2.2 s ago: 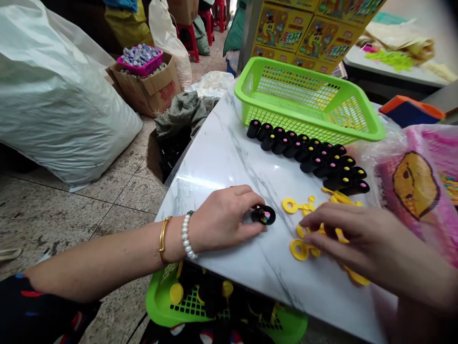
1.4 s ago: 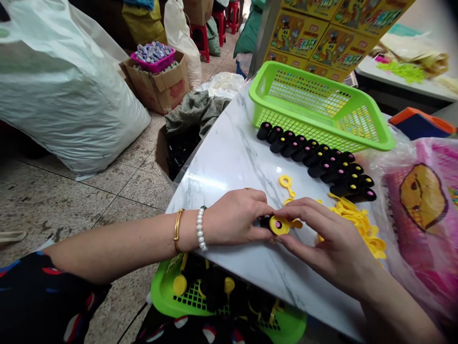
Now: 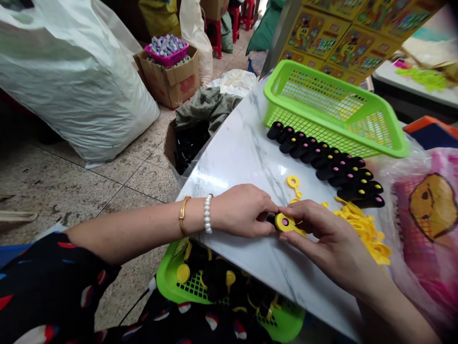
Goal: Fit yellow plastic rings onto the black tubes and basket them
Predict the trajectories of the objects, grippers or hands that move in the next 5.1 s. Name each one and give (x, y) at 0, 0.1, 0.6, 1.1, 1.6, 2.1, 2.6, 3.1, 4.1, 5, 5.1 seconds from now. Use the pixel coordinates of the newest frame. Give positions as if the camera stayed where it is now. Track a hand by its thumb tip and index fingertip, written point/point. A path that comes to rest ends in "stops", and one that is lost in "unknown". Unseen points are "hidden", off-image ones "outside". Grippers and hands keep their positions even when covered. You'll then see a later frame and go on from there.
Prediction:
black tube with pink dot: (274, 220) (275, 220) (277, 222) (280, 225) (281, 231) (276, 240) hidden hidden hidden hidden hidden
yellow plastic ring with tab: (286, 224) (287, 221) (294, 227) (286, 222) (288, 232) (282, 242) hidden hidden hidden hidden hidden
black tube with pink dot: (275, 131) (275, 131) (275, 131) (275, 131) (275, 131) (275, 131) (275, 131) (271, 127) (274, 214) (268, 214) (267, 215)
yellow plastic ring with tab: hidden hidden hidden hidden hidden hidden hidden (300, 212) (302, 202) (277, 216) (277, 216)
left hand: (277, 231)/(280, 225) (287, 231)/(281, 231) (305, 225)/(285, 229) (298, 218)/(285, 224) (284, 243)/(295, 233) (294, 273)/(292, 244) (262, 327)/(265, 321) (276, 137)/(269, 127) (270, 224)/(278, 209) (275, 225)/(279, 214) (274, 225)/(277, 216)
right hand: (284, 231)/(279, 216) (284, 229)/(280, 219) (287, 228)/(288, 225) (288, 229)/(283, 218) (306, 253)/(297, 239) (285, 239)/(287, 233) (290, 200)/(290, 183) (303, 198)/(305, 202) (302, 202)/(303, 194) (279, 222)/(279, 209) (279, 223)/(279, 210)

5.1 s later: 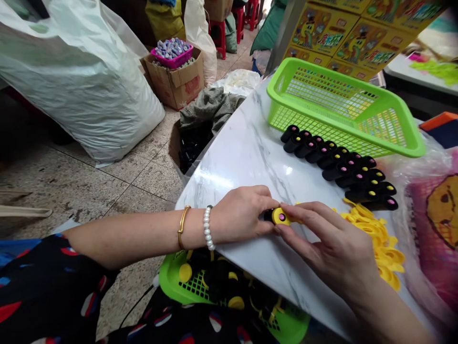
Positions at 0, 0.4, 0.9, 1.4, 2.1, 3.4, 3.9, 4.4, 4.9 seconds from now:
black tube with pink dot: (270, 215) (274, 218) (272, 221) (275, 222) (281, 225) hidden hidden hidden hidden
yellow plastic ring with tab: (281, 217) (285, 219) (283, 222) (287, 221) (289, 227) hidden hidden hidden hidden
black tube with yellow dot: (293, 144) (293, 144) (293, 144) (293, 144) (293, 144) (293, 144) (293, 144) (288, 149) (289, 189)
yellow plastic ring with tab: hidden hidden hidden hidden hidden (313, 216) (306, 226) (302, 243) (298, 223)
left hand: (278, 226)/(281, 217) (276, 229)/(276, 221) (276, 230)/(278, 220) (294, 218)/(284, 234) (292, 246)/(298, 217) unknown
right hand: (283, 224)/(283, 211) (285, 227)/(282, 210) (283, 231)/(282, 218) (286, 228)/(285, 222) (309, 239)/(299, 220) (320, 208)/(314, 197) (307, 223)/(300, 225) (304, 224)/(313, 219) (299, 227)/(295, 222)

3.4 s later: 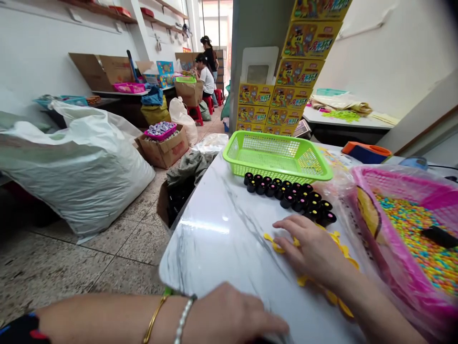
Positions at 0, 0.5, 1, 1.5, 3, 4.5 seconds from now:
black tube with yellow dot: (252, 186) (252, 186) (249, 192) (256, 226) (235, 193) (235, 193)
yellow plastic ring with tab: (278, 245) (273, 255) (271, 272) (269, 255) hidden hidden
right hand: (280, 236)/(275, 228) (275, 252)/(271, 256) (271, 254)/(278, 247) (272, 259)/(268, 255) (279, 255)/(277, 240) (285, 237)/(279, 235)

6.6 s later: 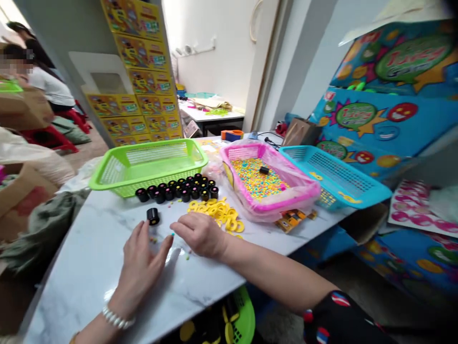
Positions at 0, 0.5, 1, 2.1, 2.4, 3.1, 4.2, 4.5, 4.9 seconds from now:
black tube with yellow dot: (153, 216) (153, 216) (153, 216) (153, 216) (153, 216) (153, 216) (153, 216) (153, 216) (184, 208)
handful of small colourful beads: (179, 248) (179, 248) (179, 248) (179, 248) hidden hidden (197, 223) stops
left hand: (167, 237)/(150, 221) (156, 243)/(150, 228) (188, 250)/(190, 230) (158, 243)/(161, 233) (166, 255)/(168, 246) (162, 251)/(164, 251) (152, 243)/(153, 246) (170, 239)/(177, 237) (162, 211)/(171, 204)
right hand: (174, 235)/(173, 233) (242, 219)/(237, 213) (198, 262)/(192, 253) (180, 257)/(184, 256) (193, 237)/(199, 239) (210, 238)/(213, 237) (162, 228)/(163, 227) (163, 227)/(159, 232) (181, 209)/(172, 212)

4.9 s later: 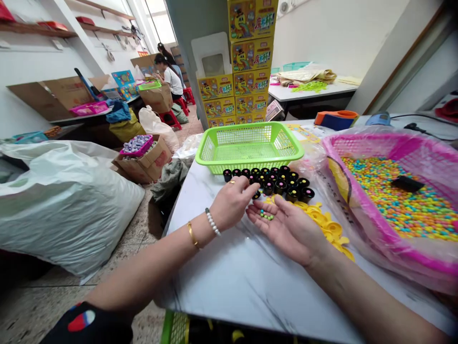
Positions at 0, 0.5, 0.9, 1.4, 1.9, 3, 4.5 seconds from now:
black tube with yellow dot: (255, 193) (247, 213) (249, 217) (251, 224) (252, 224) (266, 222) (257, 221)
left hand: (249, 194)/(257, 190) (245, 219)/(244, 211) (248, 224)/(247, 217) (245, 343)/(234, 273) (260, 237)/(247, 209) (268, 232)/(261, 221) (266, 230)/(266, 213)
right hand: (269, 199)/(261, 200) (262, 224)/(261, 223) (258, 207)/(257, 205) (263, 206)/(258, 204) (266, 200)/(267, 197) (281, 193)/(256, 196) (266, 198)/(247, 196)

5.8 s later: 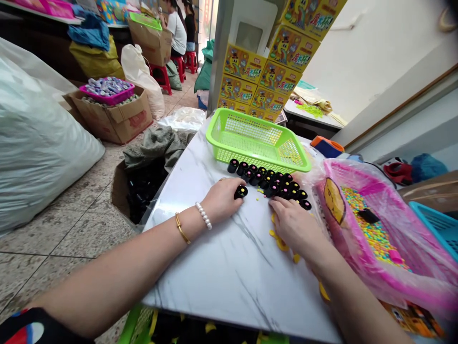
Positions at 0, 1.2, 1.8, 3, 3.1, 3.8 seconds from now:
black tube with yellow dot: (240, 192) (240, 191) (248, 199) stops
left hand: (240, 198)/(246, 185) (248, 200)/(240, 176) (254, 209)/(251, 197) stops
right hand: (277, 213)/(270, 208) (259, 196)/(258, 197) (261, 199)/(258, 199) (269, 196)/(273, 203) (270, 197)/(273, 203) (276, 202)/(276, 202)

